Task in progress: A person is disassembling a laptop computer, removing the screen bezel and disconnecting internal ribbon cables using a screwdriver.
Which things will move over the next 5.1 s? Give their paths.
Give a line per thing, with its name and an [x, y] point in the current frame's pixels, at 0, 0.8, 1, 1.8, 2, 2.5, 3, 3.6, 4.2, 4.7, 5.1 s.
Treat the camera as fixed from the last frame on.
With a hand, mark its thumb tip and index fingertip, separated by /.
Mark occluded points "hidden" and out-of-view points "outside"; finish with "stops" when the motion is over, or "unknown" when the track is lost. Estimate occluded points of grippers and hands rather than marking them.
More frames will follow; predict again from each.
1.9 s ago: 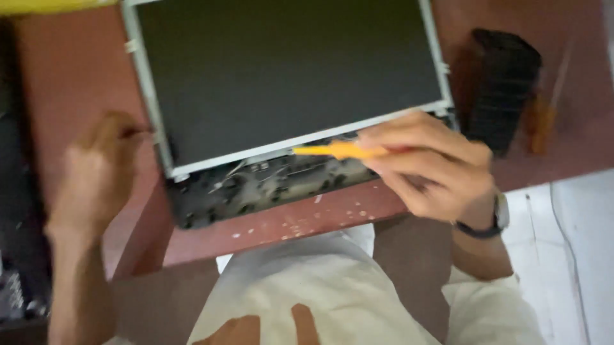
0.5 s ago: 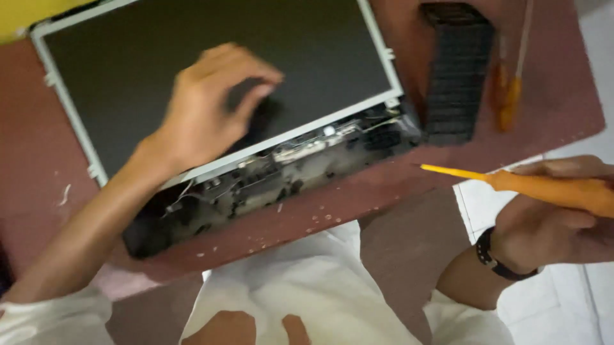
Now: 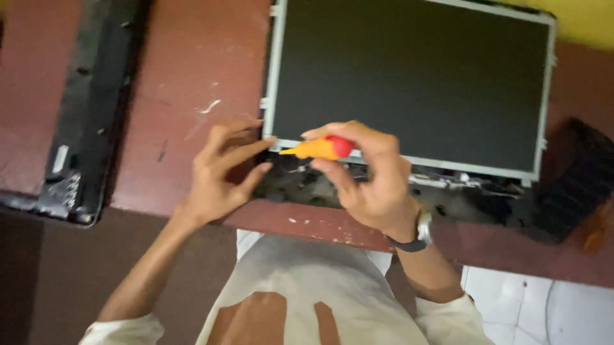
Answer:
yellow screwdriver with red cap: [319, 149] [301, 119] [296, 116] [262, 109] [264, 113] [270, 121] [264, 122] [278, 110] [283, 106] [283, 128] [262, 109]
left hand: [268, 160]/[271, 138] [264, 150]/[271, 136] [263, 150]/[271, 136] [291, 134]/[275, 115] [280, 131]/[283, 112] [279, 132]/[291, 131] [283, 133]/[289, 131] [283, 136]/[291, 136] [289, 130]/[296, 126] [289, 144]/[286, 128] [294, 133]/[280, 119]
right hand: [319, 162]/[325, 132] [303, 128]/[318, 97] [293, 125]/[308, 93] [267, 114]/[260, 118] [294, 113]/[237, 133] [263, 146]/[238, 109] [304, 117]/[252, 121] [289, 114]/[282, 120] [286, 115]/[279, 115] [273, 141]/[253, 112] [266, 140]/[247, 126]

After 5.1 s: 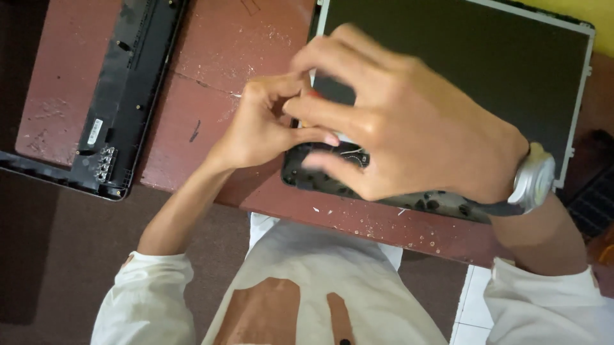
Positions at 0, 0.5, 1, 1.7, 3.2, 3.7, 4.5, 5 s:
yellow screwdriver with red cap: [311, 103] [339, 106] [471, 140] outside [601, 288] outside outside outside
silver-framed LCD panel: [446, 77] [446, 77] [446, 77] [446, 77] [408, 127] [402, 128] [418, 127] [422, 131]
black computer chassis: [413, 201] [413, 201] [413, 201] [413, 201] [418, 159] [405, 157] [396, 152] [409, 195]
left hand: [335, 131]/[322, 115] [330, 152]/[320, 111] [323, 141]/[323, 138] [573, 225]/[564, 228] [454, 52]/[416, 27] [447, 45]/[403, 33] [447, 45]/[403, 26] [427, 170]/[445, 74]
right hand: [316, 135]/[301, 120] [340, 120]/[342, 129] [397, 134]/[396, 150] outside [542, 293]/[548, 281] [560, 234]/[561, 219] [476, 224]/[460, 195] [499, 227]/[472, 200]

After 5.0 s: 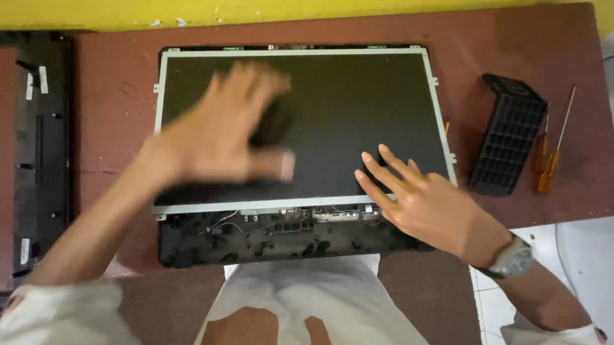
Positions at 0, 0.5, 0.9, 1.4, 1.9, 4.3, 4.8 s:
silver-framed LCD panel: [299, 128] [286, 106] [310, 99] [342, 108] [343, 105] [319, 123] [305, 131]
thin wire bundle with white plug: hidden [377, 180] [418, 168] [429, 184] [420, 175] [427, 212] [427, 212]
left hand: [294, 165]/[281, 77] [205, 142]/[202, 138] [208, 139]/[198, 132] [162, 143]/[162, 110] [182, 146]/[181, 112] unknown
right hand: [396, 188]/[360, 174] [421, 160]/[423, 126] [512, 177]/[503, 159] [537, 145]/[532, 144] [533, 140]/[519, 154] [428, 73]/[420, 82] [414, 100]/[414, 70]

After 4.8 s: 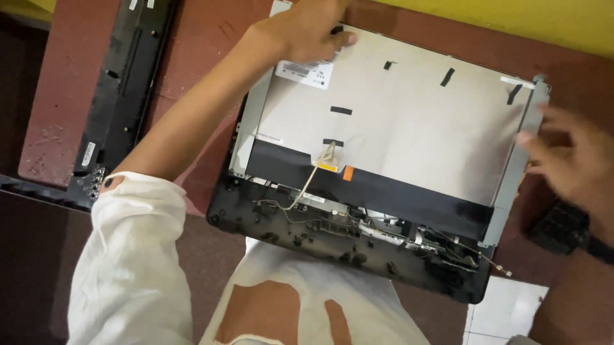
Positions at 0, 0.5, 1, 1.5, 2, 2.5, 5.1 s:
beige display cable with yellow connector: [309, 180] [301, 175] [313, 176] [311, 179] [314, 177] [305, 175] [295, 171]
left hand: [353, 39]/[340, 31] [342, 39]/[337, 30] [344, 41]/[331, 39] [341, 44]/[334, 34] [342, 43]/[336, 34] [341, 43]/[336, 32] [338, 48]/[327, 44]
right hand: [520, 138]/[534, 106] [333, 170]/[281, 133] [325, 160]/[306, 163] [325, 154]/[308, 166] [330, 147]/[306, 162] [318, 165]/[309, 152] [322, 156]/[318, 146]

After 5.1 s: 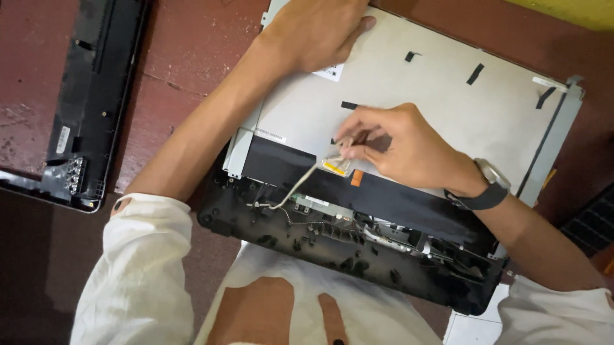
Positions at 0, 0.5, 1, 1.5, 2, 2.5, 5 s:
silver-framed LCD panel: [403, 120] [404, 117] [405, 115] [404, 109] [404, 109] [404, 109] outside
beige display cable with yellow connector: [312, 171] [314, 171] [308, 157] [308, 157] [300, 144] [336, 224] [396, 150]
right hand: [342, 154]/[340, 143] [350, 139]/[343, 142] [364, 181]/[357, 176] [356, 176]/[354, 170] [353, 170]/[348, 166] [396, 153]/[397, 149] outside

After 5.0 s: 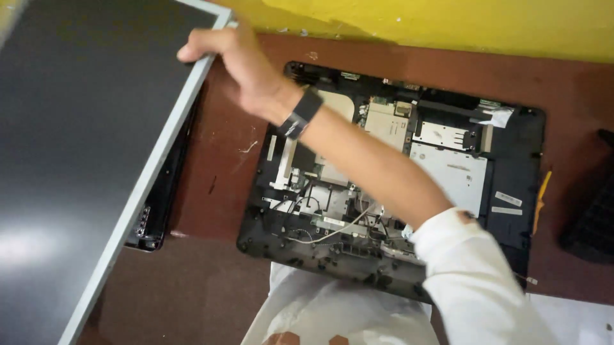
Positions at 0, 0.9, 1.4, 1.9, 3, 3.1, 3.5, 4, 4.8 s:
yellow screwdriver with red cap: [540, 201] [540, 201] [540, 201] [540, 201] [540, 201] [540, 201] [557, 213] outside [455, 173]
silver-framed LCD panel: [77, 158] [122, 128] [129, 135] [140, 145] stops
beige display cable with yellow connector: [345, 227] [345, 227] [345, 227] [345, 227] [405, 206] [412, 202] [333, 206] [322, 220] [322, 220]
thin wire bundle with white plug: [526, 279] [526, 279] [526, 279] [526, 279] [454, 255] [457, 251] [368, 116] stops
right hand: [179, 53]/[192, 48] [198, 47]/[213, 51] [197, 67]/[204, 72] [457, 158]/[463, 142] [495, 282]/[491, 272] [501, 274]/[500, 265] [560, 235]/[555, 221] [580, 251]/[608, 214] [449, 184]/[475, 152]

